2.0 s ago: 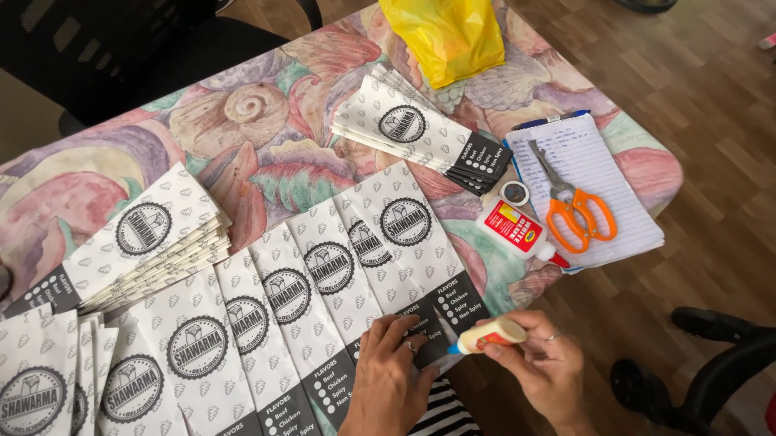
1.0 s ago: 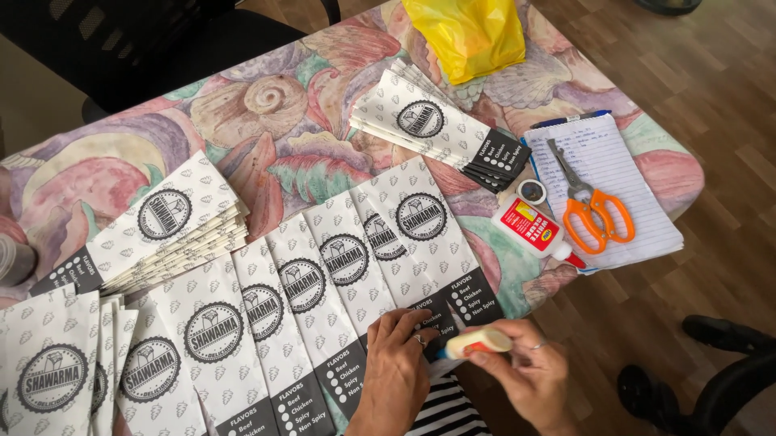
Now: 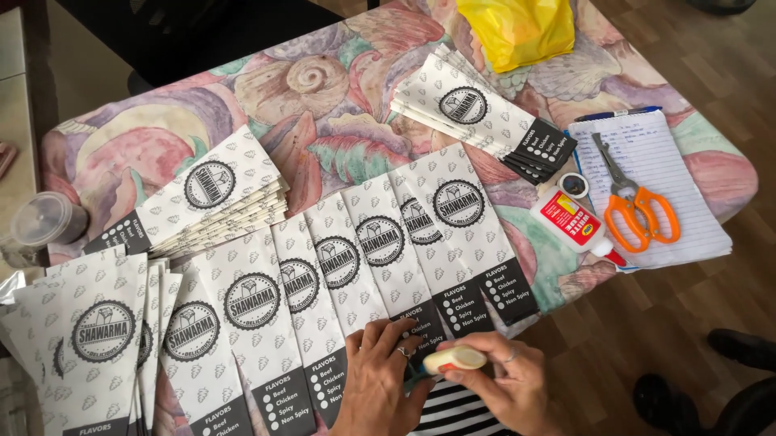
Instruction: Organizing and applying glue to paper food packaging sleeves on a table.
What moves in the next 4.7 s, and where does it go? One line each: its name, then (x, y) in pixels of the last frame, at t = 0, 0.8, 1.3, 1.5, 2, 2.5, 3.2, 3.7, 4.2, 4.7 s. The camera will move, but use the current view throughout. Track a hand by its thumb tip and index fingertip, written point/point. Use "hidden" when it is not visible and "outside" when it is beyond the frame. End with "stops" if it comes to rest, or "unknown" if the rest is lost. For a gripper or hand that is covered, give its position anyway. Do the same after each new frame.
small glue bottle with blue tip: (453, 361) (490, 343) (452, 360) (418, 375) (435, 370) (445, 360) (344, 414) (363, 411) (389, 398) (303, 434)
left hand: (430, 383)/(420, 339) (410, 350)/(425, 339) (386, 379)/(380, 357) (385, 398)/(379, 356) (378, 375)/(379, 358) (357, 379)/(376, 357) outside/(325, 391) (321, 426)/(321, 400) (291, 424)/(304, 398) outside/(260, 430)
right hand: (444, 372)/(451, 346) (487, 355)/(496, 335) (450, 372)/(460, 347) (410, 390)/(416, 361) (430, 383)/(440, 356) (444, 370)/(455, 349) (335, 433)/(338, 403) (355, 428)/(359, 401) (383, 412)/(394, 384) outside/(299, 427)

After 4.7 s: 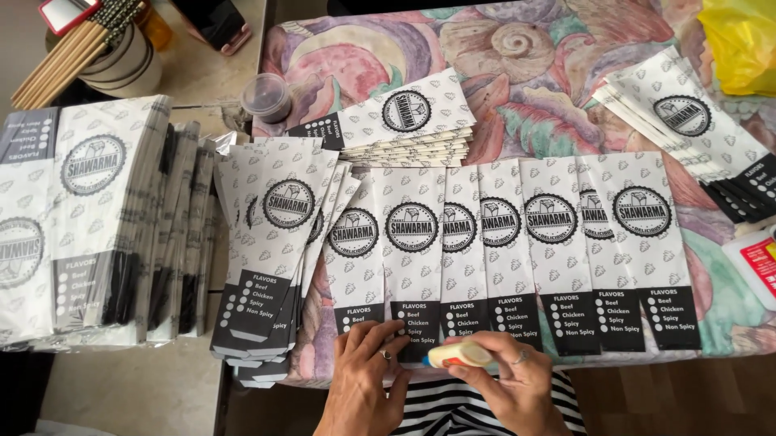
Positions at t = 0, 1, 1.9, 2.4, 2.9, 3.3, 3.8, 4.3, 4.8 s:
small glue bottle with blue tip: (458, 356) (452, 359) (360, 363) (389, 364) (435, 347) (725, 327) outside stops
left hand: (408, 371)/(408, 338) (389, 353)/(407, 339) (350, 375)/(361, 350) (352, 366)/(359, 350) (331, 374)/(360, 345) (438, 309)/(452, 305) (710, 344)/(716, 346) (677, 351)/(653, 352) (660, 334)/(654, 341)
right hand: (449, 373)/(461, 348) (444, 373)/(453, 349) (352, 379)/(360, 356) (381, 379)/(390, 355) (432, 361)/(441, 332) (738, 319)/(763, 314) (745, 353)/(733, 334) (723, 347)/(721, 340) (731, 331)/(731, 336)

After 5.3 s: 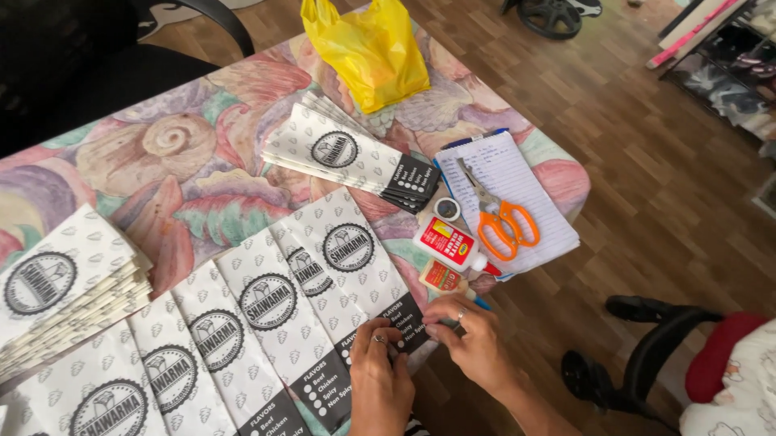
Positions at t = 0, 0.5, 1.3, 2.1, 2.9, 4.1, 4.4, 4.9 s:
left hand: (395, 361)/(398, 341) (396, 356)/(398, 342) (369, 394)/(369, 373) (379, 398)/(370, 393) (371, 388)/(358, 385) (340, 427)/(336, 411) (337, 428)/(336, 431) (333, 421)/(329, 430)
right hand: (426, 324)/(427, 320) (417, 328)/(423, 314) (412, 361)/(394, 351) (405, 372)/(398, 372) (386, 360)/(392, 353) (384, 383)/(369, 371) (362, 413)/(353, 406) (356, 399)/(357, 405)

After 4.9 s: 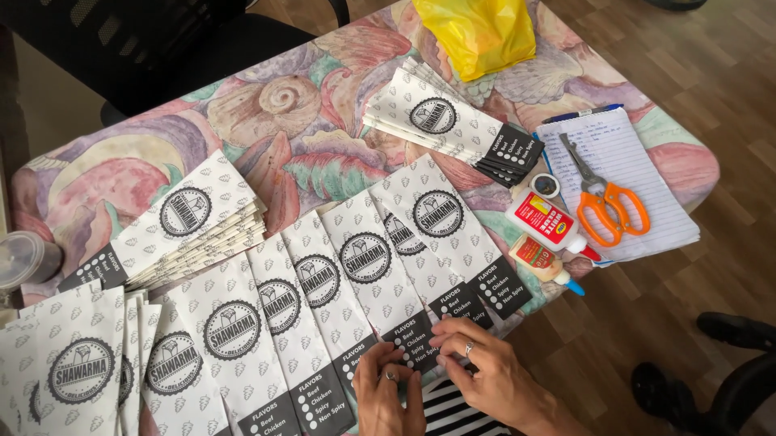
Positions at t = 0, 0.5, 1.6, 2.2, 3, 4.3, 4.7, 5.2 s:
left hand: (415, 372)/(410, 379) (424, 365)/(403, 356) (376, 412)/(368, 399) (369, 406)/(372, 412) (385, 392)/(363, 393) outside (342, 427)/(340, 431) (319, 425)/(329, 417)
right hand: (443, 354)/(444, 360) (438, 351)/(432, 347) (407, 400)/(389, 385) (400, 386)/(396, 390) (392, 384)/(384, 376) (377, 418)/(373, 410) (367, 408)/(371, 413) (364, 404)/(360, 403)

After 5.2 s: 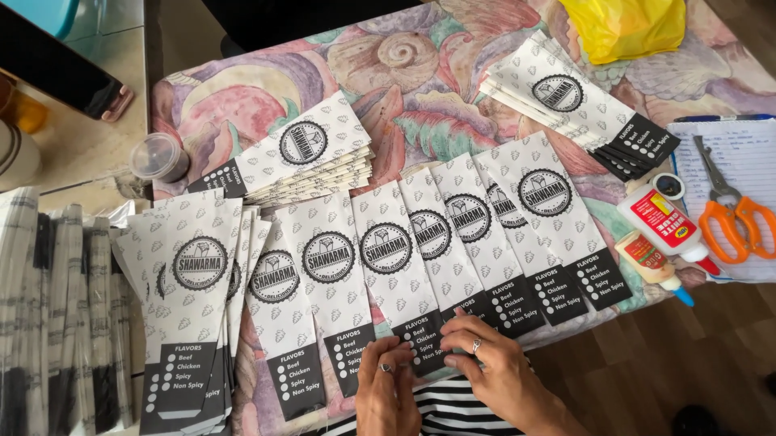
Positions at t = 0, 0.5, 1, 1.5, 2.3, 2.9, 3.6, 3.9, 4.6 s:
shawarma paper sleeve: (337, 292) (337, 290) (370, 288) (354, 293) (359, 289) stops
shawarma paper sleeve: (283, 314) (283, 314) (283, 314) (283, 314) (283, 314) (283, 314) (312, 301) stops
left hand: (401, 363)/(410, 358) (386, 386)/(371, 369) (395, 391)/(389, 374) (377, 398)/(381, 396) (377, 381)/(367, 384) (382, 371)/(369, 359) (365, 401)/(341, 380) (332, 412)/(328, 398) (325, 413)/(334, 413)
right hand: (446, 354)/(445, 352) (448, 360)/(436, 350) (435, 381)/(412, 372) (409, 389)/(406, 377) (407, 369)/(402, 365) (407, 368)/(401, 363) (395, 381)/(378, 376) (363, 402)/(358, 389) (367, 396)/(364, 385)

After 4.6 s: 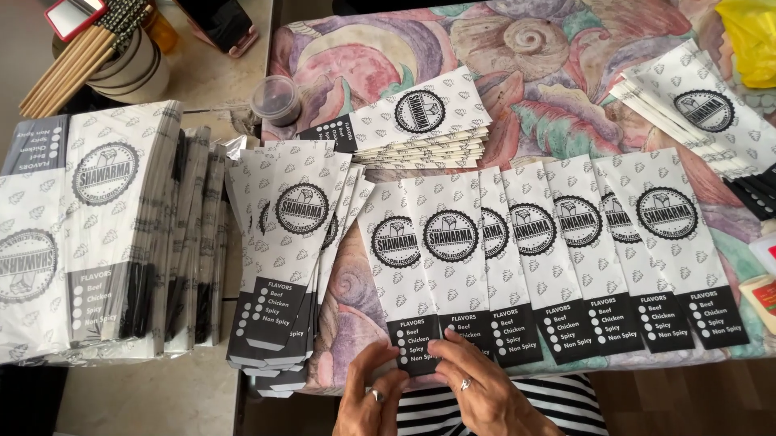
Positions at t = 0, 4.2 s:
left hand: (400, 381)/(407, 384) (482, 324)/(468, 287)
right hand: (442, 375)/(438, 364) (639, 303)/(644, 284)

